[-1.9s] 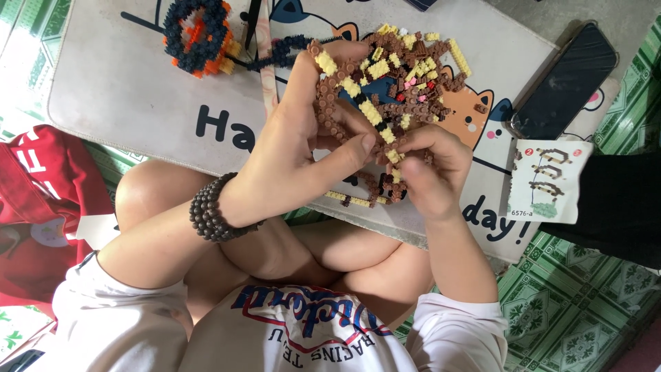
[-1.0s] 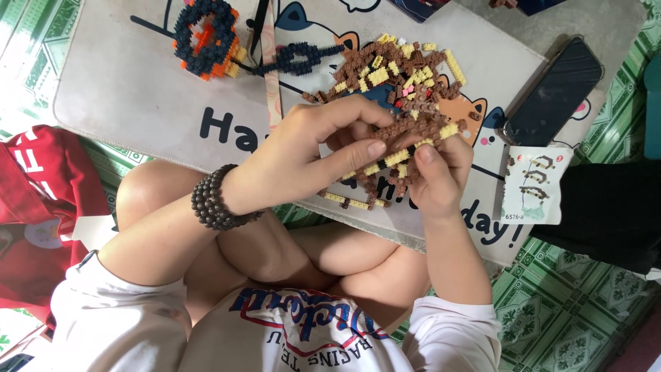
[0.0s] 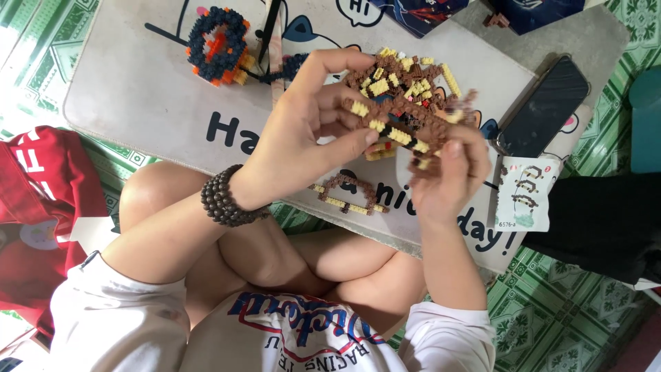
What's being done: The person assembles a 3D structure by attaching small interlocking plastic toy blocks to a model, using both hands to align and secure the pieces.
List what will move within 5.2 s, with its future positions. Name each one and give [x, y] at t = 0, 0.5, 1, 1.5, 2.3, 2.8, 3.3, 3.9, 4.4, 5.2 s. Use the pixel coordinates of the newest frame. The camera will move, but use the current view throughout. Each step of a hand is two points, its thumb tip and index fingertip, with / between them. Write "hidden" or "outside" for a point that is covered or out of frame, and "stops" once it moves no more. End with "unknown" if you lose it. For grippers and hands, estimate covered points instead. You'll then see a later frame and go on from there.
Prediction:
brown and yellow block arch with long striped bar: [398, 121] [386, 112] [365, 99] [363, 100] [361, 112] [362, 124] stops
brown and yellow block arch: [426, 163] [412, 168] [403, 164] [399, 167] [399, 166] [398, 171] stops
left hand: [374, 135]/[369, 69] [388, 146]/[384, 104] [391, 146]/[386, 148] [382, 141]/[376, 149] [389, 149]/[385, 153] [389, 153]/[388, 154] [387, 153]/[381, 158] [387, 154]/[378, 161] [386, 154]/[378, 161] [387, 155]/[373, 164]
right hand: [449, 142]/[438, 142] [435, 139]/[422, 155] [422, 136]/[407, 145] [424, 141]/[407, 140] [420, 138]/[406, 141] [417, 139]/[402, 142] [422, 147]/[408, 147] [420, 145]/[406, 147] stops

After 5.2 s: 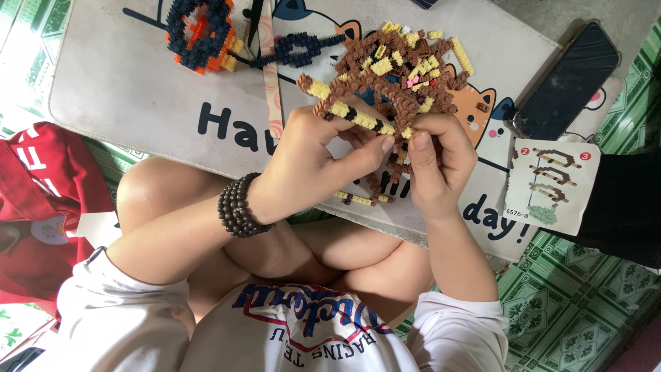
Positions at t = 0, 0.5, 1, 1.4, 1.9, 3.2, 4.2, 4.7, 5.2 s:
brown and yellow block arch with long striped bar: [359, 104] [359, 104] [360, 102] [361, 103] [361, 112] [358, 106] [392, 99] [406, 121] [410, 116]
brown and yellow block arch: [401, 159] [403, 159] [402, 159] [402, 160] [402, 160] [406, 154] [430, 151] [417, 166] [416, 168]
left hand: [387, 143]/[372, 153] [391, 146]/[378, 153] [389, 148]/[371, 157] [389, 148]/[369, 159] [389, 149]/[376, 154] [389, 144]/[377, 152] [395, 144]/[381, 66] [382, 132]/[388, 87] [385, 130]/[381, 85]
right hand: [421, 133]/[413, 135] [424, 135]/[415, 135] [422, 138]/[414, 136] [423, 139]/[415, 139] [422, 138]/[414, 141] [430, 138]/[417, 124] [452, 127]/[443, 126] [428, 150]/[437, 125] [426, 148]/[429, 130]

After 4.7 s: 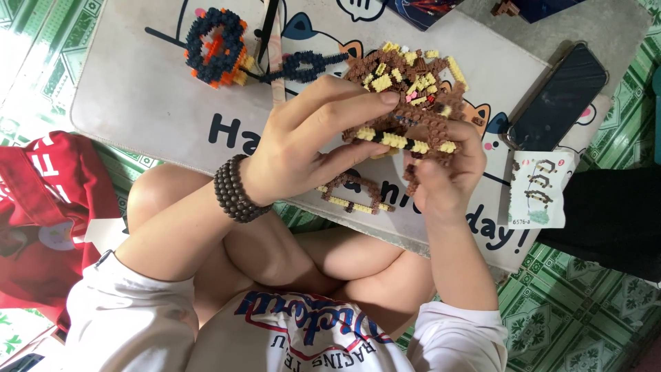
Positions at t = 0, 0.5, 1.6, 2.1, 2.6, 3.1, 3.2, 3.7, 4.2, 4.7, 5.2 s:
brown and yellow block arch with long striped bar: [403, 132] [407, 128] [414, 123] [412, 123] [413, 126] [414, 124] [413, 124] [413, 125] [414, 126] [413, 126] [420, 131]
brown and yellow block arch: [414, 176] [414, 178] [428, 172] [432, 172] [435, 175] [435, 172] [434, 172] [435, 170] [436, 171] [433, 173] [421, 178]
right hand: [424, 160]/[433, 137] [423, 159]/[425, 142] [449, 149]/[442, 132] [451, 148]/[451, 131] [465, 148]/[438, 150] [466, 151]/[436, 142] [462, 150]/[439, 149] [449, 140]/[446, 160] [451, 142]/[440, 149] [467, 152]/[434, 143] [435, 152]/[420, 142]

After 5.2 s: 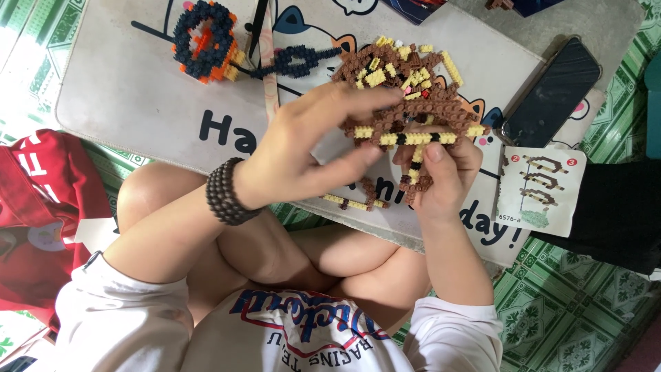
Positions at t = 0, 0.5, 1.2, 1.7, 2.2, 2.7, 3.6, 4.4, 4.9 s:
brown and yellow block arch with long striped bar: [415, 126] [415, 127] [413, 128] [393, 112] [393, 113] [393, 115] [394, 117] stops
left hand: [374, 146]/[391, 93] [370, 140]/[386, 97] [371, 146]/[388, 106] [353, 124]/[373, 92] [349, 121]/[370, 87] [332, 122]/[371, 92] [335, 120]/[371, 92] [333, 121]/[369, 95] [335, 126]/[370, 100]
right hand: [430, 147]/[415, 138] [425, 153]/[413, 138] [422, 154]/[409, 140] [442, 148]/[428, 161] [442, 151]/[420, 176] [441, 152]/[420, 175] [445, 160]/[430, 155] [443, 158]/[421, 185] [441, 154]/[425, 180]

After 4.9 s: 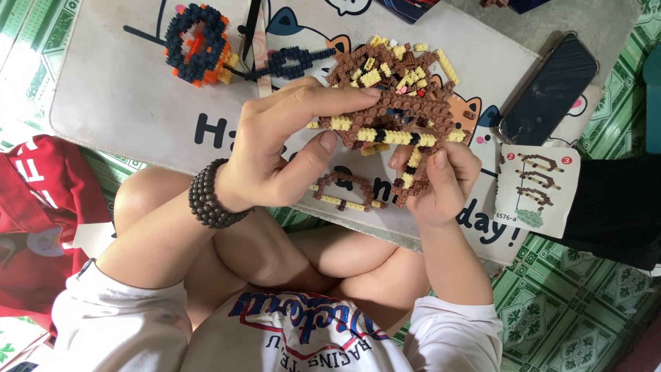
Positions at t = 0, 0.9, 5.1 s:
right hand: [437, 154]/[421, 180] [439, 157]/[419, 171] [459, 196]/[439, 179]

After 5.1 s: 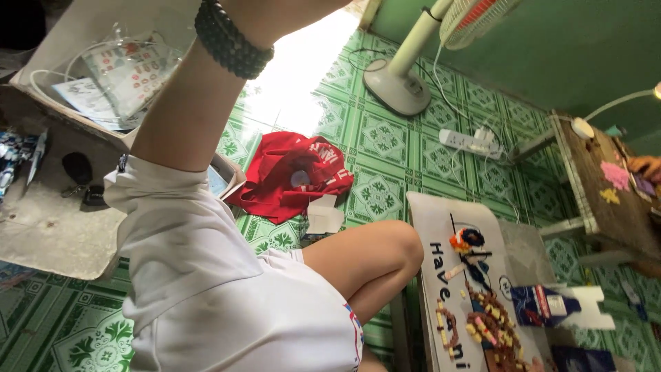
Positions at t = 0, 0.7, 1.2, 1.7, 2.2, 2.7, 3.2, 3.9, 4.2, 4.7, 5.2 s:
brown and yellow block arch with long striped bar: hidden hidden [575, 300] [486, 329] [473, 349] stops
brown and yellow block arch: hidden [535, 367] outside outside [509, 348] [509, 361] [507, 370] [520, 367] [522, 360] stops
right hand: [534, 363]/[526, 353] [534, 360]/[534, 359] [535, 371]/outside outside/[554, 371] [493, 346]/[503, 341] outside/[506, 349] [492, 356]/[502, 359] [489, 356]/[497, 355] [494, 352]/[497, 352] [499, 348]/[501, 352] [495, 355]/[497, 356]

